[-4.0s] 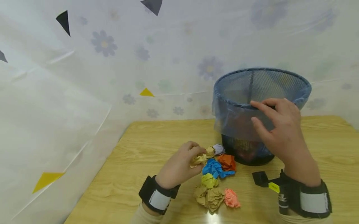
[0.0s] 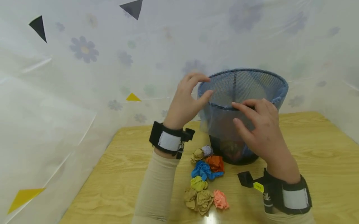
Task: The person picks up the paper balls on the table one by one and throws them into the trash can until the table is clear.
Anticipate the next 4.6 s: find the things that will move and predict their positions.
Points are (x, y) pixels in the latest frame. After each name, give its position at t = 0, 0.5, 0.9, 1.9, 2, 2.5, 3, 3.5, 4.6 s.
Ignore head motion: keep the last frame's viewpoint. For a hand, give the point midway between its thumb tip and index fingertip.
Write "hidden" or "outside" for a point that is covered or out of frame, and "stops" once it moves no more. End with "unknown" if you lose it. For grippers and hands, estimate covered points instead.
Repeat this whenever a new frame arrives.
tan crumpled paper ball: (197, 156) (197, 156) (197, 156) (198, 152) (198, 152) (193, 145) (186, 137) (182, 128) (203, 91)

